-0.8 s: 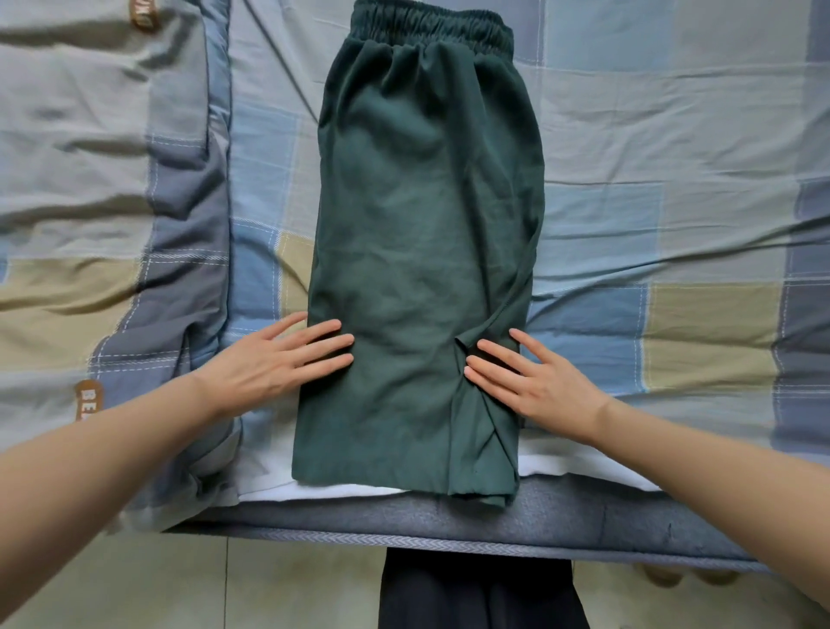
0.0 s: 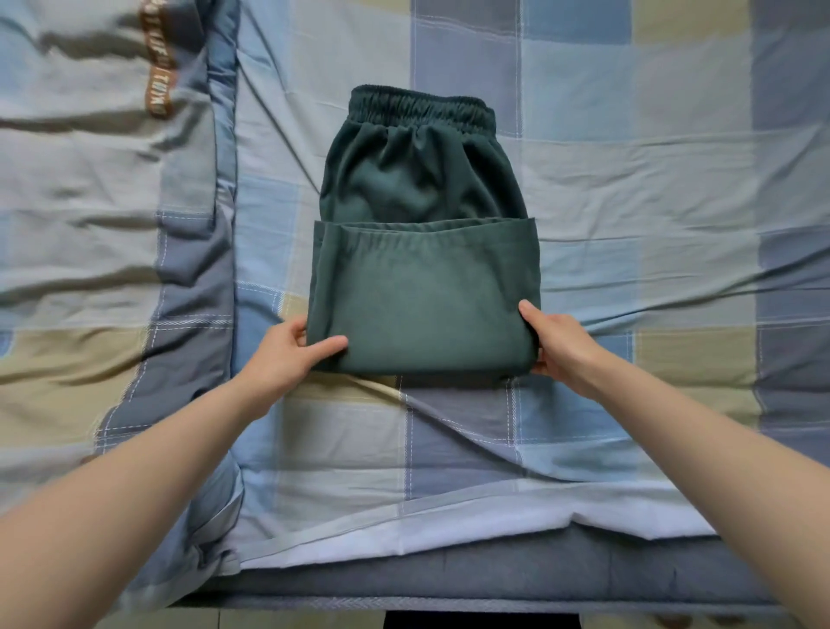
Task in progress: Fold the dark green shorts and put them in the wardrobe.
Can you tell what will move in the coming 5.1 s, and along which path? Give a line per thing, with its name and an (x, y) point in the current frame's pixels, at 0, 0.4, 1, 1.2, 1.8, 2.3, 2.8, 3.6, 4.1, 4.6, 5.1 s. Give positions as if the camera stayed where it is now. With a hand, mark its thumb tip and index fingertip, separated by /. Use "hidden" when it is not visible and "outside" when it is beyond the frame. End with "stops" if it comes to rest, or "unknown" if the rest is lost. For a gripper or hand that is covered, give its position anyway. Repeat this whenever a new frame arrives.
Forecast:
dark green shorts: (425, 246) (428, 260) (427, 256) (433, 269) (440, 297) (436, 299) (438, 299) hidden hidden hidden hidden
left hand: (343, 338)/(338, 340) (294, 353)/(300, 335) (319, 294)/(363, 272) (318, 311)/(383, 287) (350, 325)/(345, 344) (334, 298)/(315, 294) (373, 300)/(327, 264) unknown
right hand: (515, 305)/(504, 330) (574, 320)/(568, 308) (533, 288)/(487, 278) (541, 307)/(489, 293) (538, 293)/(525, 303) (568, 275)/(559, 278) (496, 296)/(524, 254) unknown

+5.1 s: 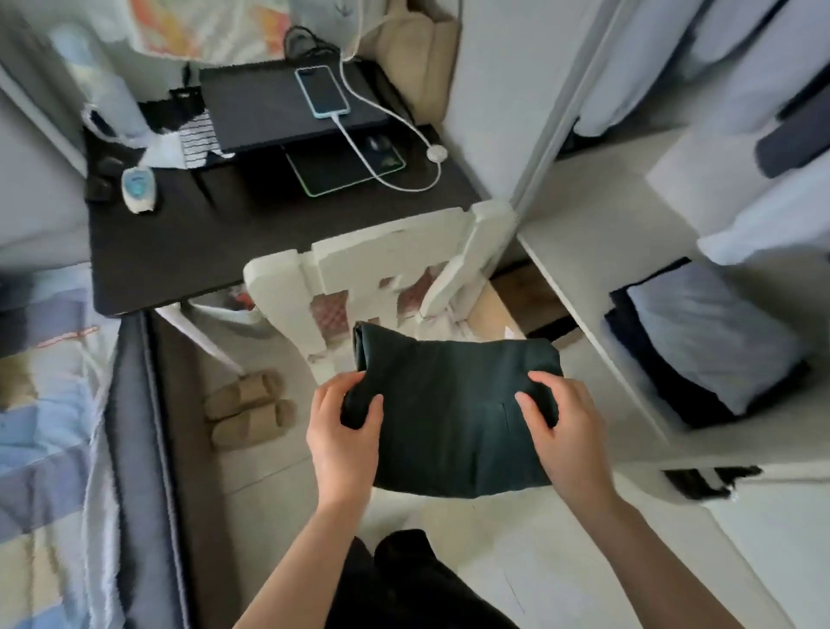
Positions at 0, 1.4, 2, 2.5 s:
dark green shorts: (454, 412) (737, 313) stops
left hand: (379, 397)/(370, 375) (653, 311)/(709, 273) (638, 295)/(698, 269) (635, 311)/(688, 296)
right hand: (522, 397)/(531, 378) (736, 393)/(787, 349) (722, 397)/(778, 358) (710, 387)/(754, 358)

